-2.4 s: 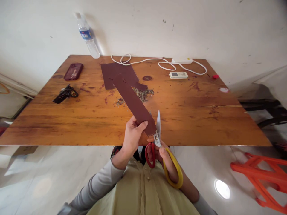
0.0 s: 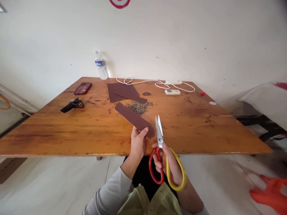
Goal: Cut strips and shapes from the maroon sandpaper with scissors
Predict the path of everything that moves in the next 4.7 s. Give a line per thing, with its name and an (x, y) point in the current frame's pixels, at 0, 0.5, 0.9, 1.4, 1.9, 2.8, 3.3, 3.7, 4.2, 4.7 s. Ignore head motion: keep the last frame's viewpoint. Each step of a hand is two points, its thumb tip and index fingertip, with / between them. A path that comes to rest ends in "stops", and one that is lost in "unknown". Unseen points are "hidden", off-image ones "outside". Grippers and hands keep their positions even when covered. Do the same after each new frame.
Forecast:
red and yellow handled scissors: (161, 148) (162, 161) (162, 160) (162, 159) (162, 159) (161, 159) (161, 160) stops
left hand: (150, 127)/(144, 126) (150, 129)/(144, 128) (152, 131)/(146, 128) (154, 132)/(148, 129) (154, 132)/(148, 129) (153, 131)/(148, 128) (152, 130)/(145, 128) (151, 129)/(145, 128) (153, 130)/(146, 129) (153, 131)/(147, 129)
right hand: (163, 142)/(153, 147) (162, 161)/(153, 159) (161, 159)/(153, 157) (161, 157)/(153, 159) (162, 154)/(153, 158) (163, 156)/(153, 158) (162, 159)/(152, 158) (159, 161)/(152, 159) (163, 160)/(153, 162) (159, 158)/(152, 161)

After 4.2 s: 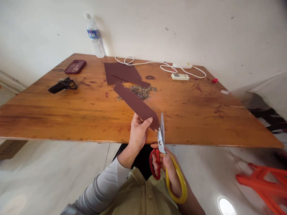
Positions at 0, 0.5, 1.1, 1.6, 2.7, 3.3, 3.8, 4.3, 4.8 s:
maroon sandpaper strip: (137, 105) (136, 104) (136, 103) hidden (132, 106) (131, 106) (131, 106) (133, 107) (135, 105)
red and yellow handled scissors: (162, 152) (162, 151) (162, 150) (162, 150) (161, 156) (161, 157) (161, 157) (161, 158) (163, 159)
right hand: (164, 151)/(153, 151) (161, 149)/(152, 150) (163, 145)/(152, 148) (162, 147)/(152, 149) (165, 156)/(151, 155) (162, 157)/(151, 156) (159, 157)/(150, 155) (162, 159)/(151, 156) (168, 161)/(153, 159)

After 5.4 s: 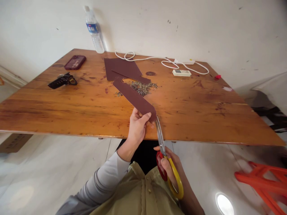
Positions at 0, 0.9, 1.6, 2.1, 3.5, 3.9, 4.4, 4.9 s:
maroon sandpaper strip: (135, 99) (134, 95) (135, 96) (135, 96) (137, 95) (138, 94) (142, 97) (143, 97)
red and yellow handled scissors: (163, 154) (162, 152) (159, 149) (160, 150) (161, 149) (162, 150) stops
left hand: (154, 113)/(145, 111) (156, 114)/(149, 111) (157, 116)/(150, 112) (158, 117)/(150, 113) (157, 118)/(150, 115) (154, 116)/(151, 116) (154, 117)/(152, 117) (155, 117)/(153, 117)
right hand: (158, 156)/(153, 152) (156, 153)/(152, 149) (158, 148)/(150, 147) (159, 148)/(150, 149) (161, 146)/(152, 149) (163, 149)/(153, 147) (161, 148)/(153, 148) (161, 147)/(153, 149)

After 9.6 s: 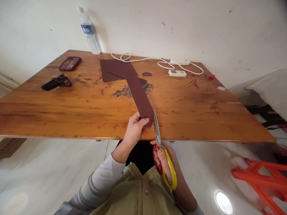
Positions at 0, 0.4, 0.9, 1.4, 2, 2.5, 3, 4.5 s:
left hand: (151, 119)/(149, 119) (152, 120)/(150, 119) (151, 118)/(149, 117) (151, 120)/(150, 119) (151, 119)/(150, 117) (152, 119)/(150, 119) (151, 118)/(149, 118) (149, 114)/(146, 114)

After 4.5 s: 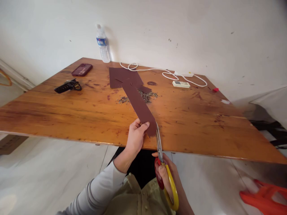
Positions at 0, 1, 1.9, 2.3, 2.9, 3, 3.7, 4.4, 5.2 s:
right hand: (157, 163)/(151, 157) (160, 160)/(150, 156) (158, 157)/(150, 158) (157, 160)/(150, 156) (158, 157)/(149, 155) (158, 157)/(149, 155) (157, 156)/(150, 158) stops

